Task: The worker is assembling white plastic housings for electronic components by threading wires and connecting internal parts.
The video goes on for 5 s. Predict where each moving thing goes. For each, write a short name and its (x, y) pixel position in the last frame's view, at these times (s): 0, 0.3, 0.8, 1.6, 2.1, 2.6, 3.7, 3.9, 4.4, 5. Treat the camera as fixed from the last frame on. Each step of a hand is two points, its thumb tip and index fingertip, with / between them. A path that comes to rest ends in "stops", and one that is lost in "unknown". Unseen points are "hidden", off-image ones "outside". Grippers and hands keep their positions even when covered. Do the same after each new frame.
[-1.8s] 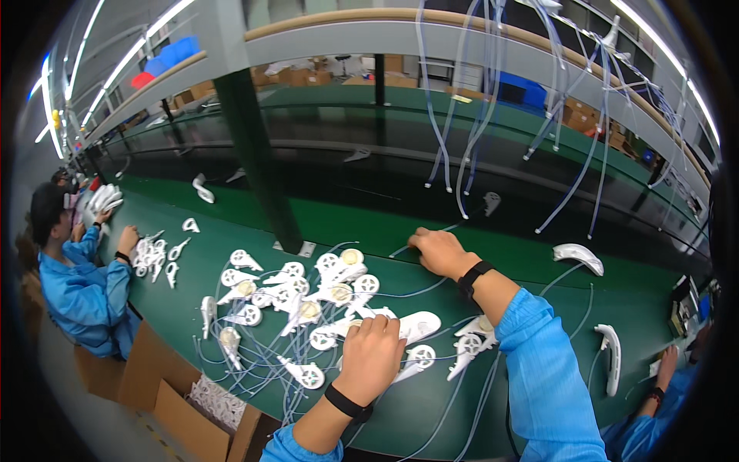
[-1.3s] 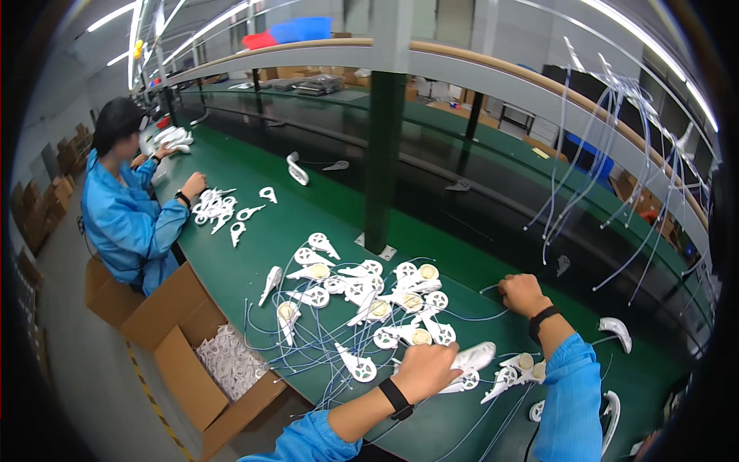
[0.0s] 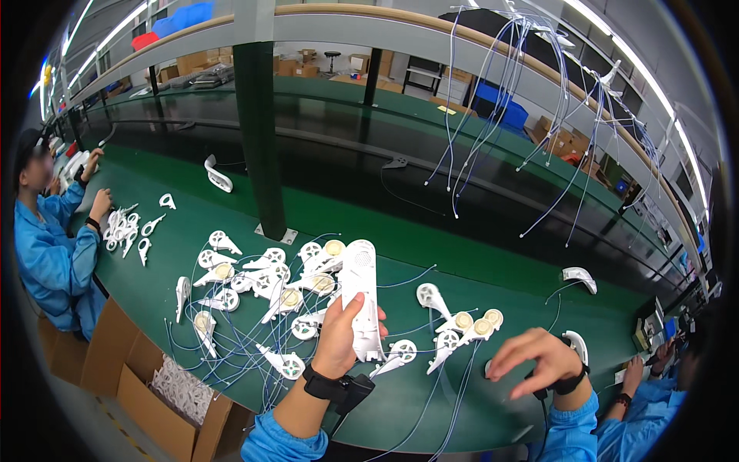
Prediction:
long white plastic housing: (361, 298) (363, 300) (364, 296) (386, 304) (400, 310) (419, 326) (428, 339) (432, 343) (429, 349) (425, 347)
white speaker holder with wire: (432, 298) (400, 315) (398, 318) (446, 310) (466, 332) (458, 323) (460, 323) (461, 325) (458, 333) (452, 334)
left hand: (358, 294)/(370, 297) (363, 297)/(373, 297) (365, 297)/(373, 296) (360, 302)/(391, 305) (377, 317)/(399, 311) (410, 354)/(411, 325) (420, 363)/(416, 342) (423, 366)/(419, 346) stops
right hand: (508, 383)/(503, 369) (439, 307)/(442, 300) (414, 326)/(402, 310) (458, 325)/(458, 308) (469, 346)/(472, 322) (458, 337)/(469, 310) (448, 330)/(464, 287) (444, 342)/(443, 316) (440, 348)/(444, 341) (431, 350)/(435, 341)

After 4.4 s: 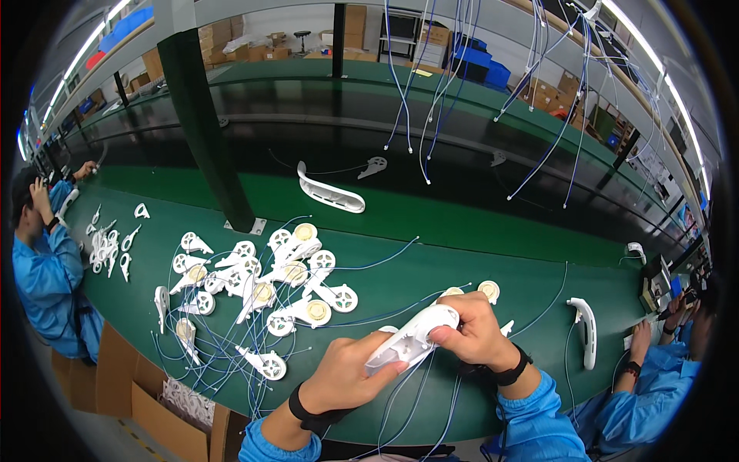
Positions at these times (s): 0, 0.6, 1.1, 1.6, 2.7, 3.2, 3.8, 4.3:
long white plastic housing: (413, 337) (409, 336) (413, 324) (501, 204) (541, 205) stops
long white plastic housing: (330, 194) (330, 194) (330, 194) (330, 194) (456, 210) (494, 196) (480, 252) (449, 271)
white speaker holder with wire: (440, 322) (430, 324) (443, 297) hidden hidden hidden hidden hidden
white speaker holder with wire: (373, 166) (373, 166) (373, 166) (373, 166) (373, 166) (418, 223) (461, 281) (427, 299)
white speaker holder with wire: (499, 158) (499, 158) (499, 158) (499, 158) (566, 192) (537, 291) (506, 378) (506, 378)
left hand: (406, 367)/(403, 340) (408, 360)/(399, 336) (414, 368)/(387, 300) (386, 338)/(387, 299) (450, 221)/(447, 204) (475, 208)/(467, 206) (460, 267)/(456, 262) (428, 288)/(438, 272)
right hand: (424, 337)/(430, 327) (414, 340)/(419, 328) (437, 299)/(428, 303) (535, 217)/(529, 241) (583, 228)/(583, 229) (593, 305)/(589, 302) (562, 294)/(563, 294) (445, 275)/(426, 279)

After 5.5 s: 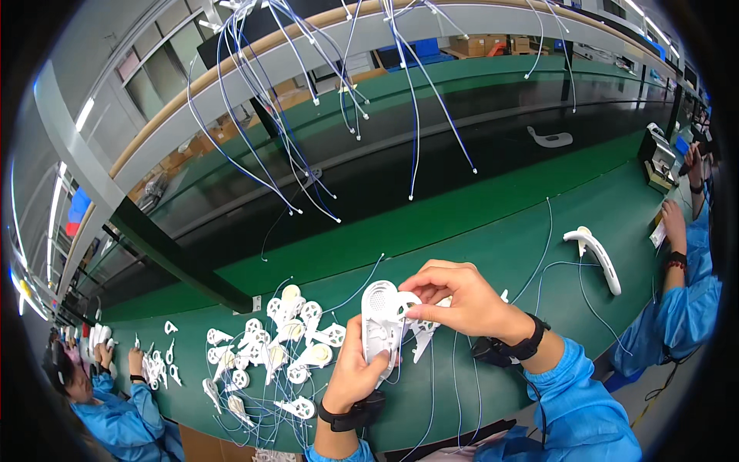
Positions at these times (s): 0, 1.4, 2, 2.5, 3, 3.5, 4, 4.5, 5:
long white plastic housing: (380, 325) (394, 333) (401, 341) (396, 344) (393, 347) (431, 246) (544, 145) stops
white speaker holder with wire: (402, 306) (409, 310) (412, 319) (404, 323) (401, 324) hidden hidden hidden hidden
white speaker holder with wire: (312, 177) (312, 177) (312, 177) (312, 177) (312, 177) (312, 177) (312, 177) (430, 136) (402, 211)
left hand: (385, 351)/(376, 315) (399, 352)/(397, 335) (406, 361)/(406, 342) (406, 356)/(398, 350) (403, 359)/(396, 343) (359, 333)/(337, 305) (368, 332)/(350, 311) (372, 332)/(362, 317) (367, 331)/(363, 319)
right hand: (409, 314)/(404, 290) (401, 326)/(393, 286) (394, 334)/(399, 319) (391, 338)/(404, 329) (390, 334)/(392, 333) (472, 205)/(474, 235) (473, 212)/(477, 219) (425, 217)/(433, 212) (380, 285)/(378, 286)

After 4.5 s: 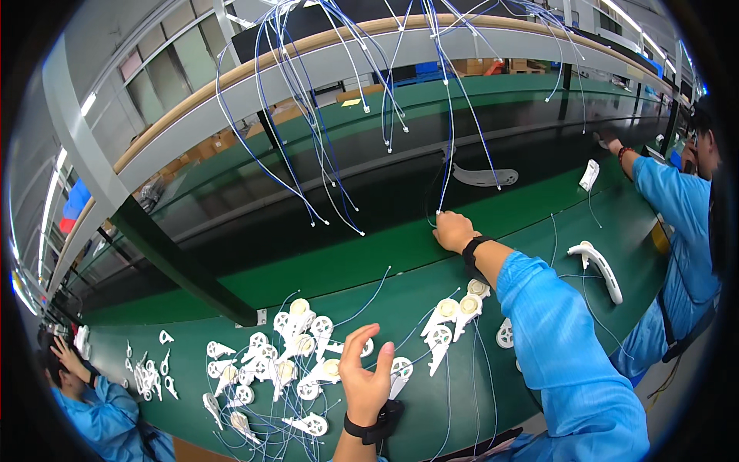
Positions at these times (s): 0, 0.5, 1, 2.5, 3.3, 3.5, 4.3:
long white plastic housing: (602, 267) (602, 267) (602, 267) (436, 368) (404, 351) (391, 351) (412, 343)
white speaker holder with wire: (448, 151) (437, 224) (489, 257) (468, 289) (470, 284) (463, 295) (433, 330)
left hand: (390, 345)/(378, 330) (384, 344)/(379, 333) (381, 337)/(392, 334) (411, 351)/(431, 344) (395, 336)/(410, 330) (386, 337)/(396, 326) (421, 361)/(409, 327)
right hand: (433, 232)/(440, 227) (398, 298)/(396, 299) (495, 399)/(492, 395) (462, 367)/(446, 367) (463, 285)/(470, 272) (465, 296)/(460, 282) (442, 335)/(429, 312)

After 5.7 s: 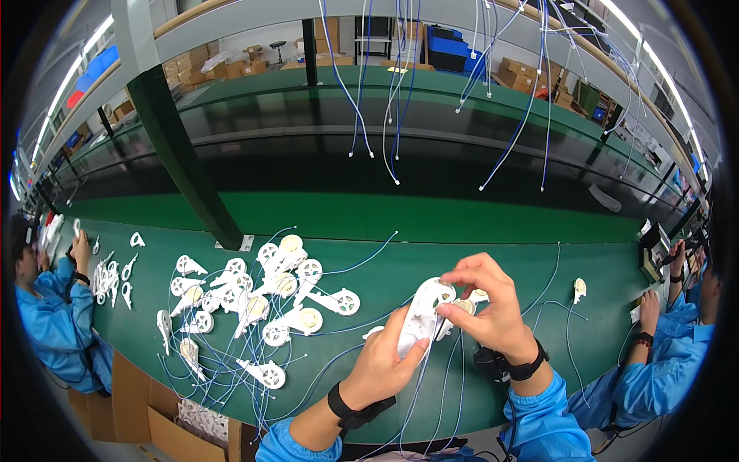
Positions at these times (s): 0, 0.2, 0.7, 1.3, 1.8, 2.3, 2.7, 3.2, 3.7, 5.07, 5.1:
long white plastic housing: (423, 316) (431, 322) (433, 329) (427, 348) (427, 356) (422, 337) (466, 239) (465, 210) stops
white speaker holder with wire: (438, 297) (447, 302) (454, 309) (442, 337) (443, 347) (438, 320) (510, 225) hidden hidden hidden hidden
left hand: (426, 342)/(418, 303) (431, 348)/(427, 310) (434, 357)/(429, 329) (438, 368)/(425, 347) (434, 373)/(424, 353) (438, 365)/(423, 332) (412, 333)/(383, 286) (412, 336)/(409, 311) (411, 339)/(411, 324) (432, 331)/(424, 321) (433, 331)/(425, 320)
right hand: (441, 310)/(444, 279) (437, 313)/(438, 276) (433, 326)/(436, 302) (419, 361)/(441, 337) (420, 366)/(438, 348) (423, 332)/(428, 325) (523, 225)/(500, 239) (480, 253)/(475, 256) (463, 267)/(464, 266) (488, 350)/(481, 330) (485, 349)/(480, 330)

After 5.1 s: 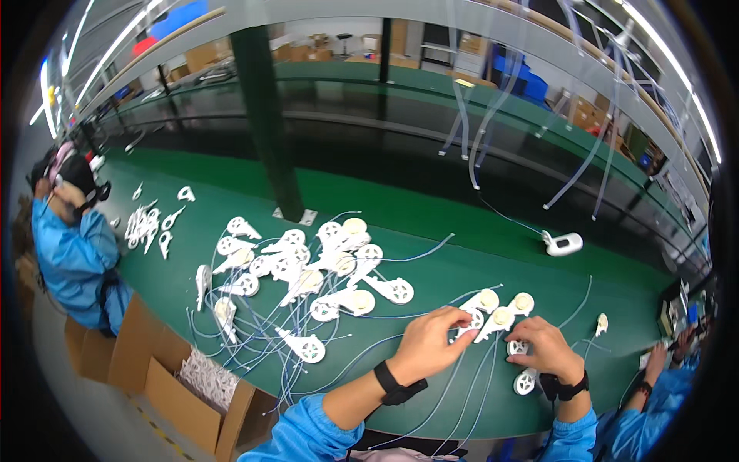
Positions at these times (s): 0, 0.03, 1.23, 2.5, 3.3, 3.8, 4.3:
left hand: (472, 332)/(466, 322) (474, 332)/(468, 321) (472, 345)/(468, 318) (454, 338)/(453, 316) stops
right hand: (512, 362)/(511, 341) (511, 361)/(510, 341) (435, 354)/(423, 342) (419, 352)/(416, 348) stops

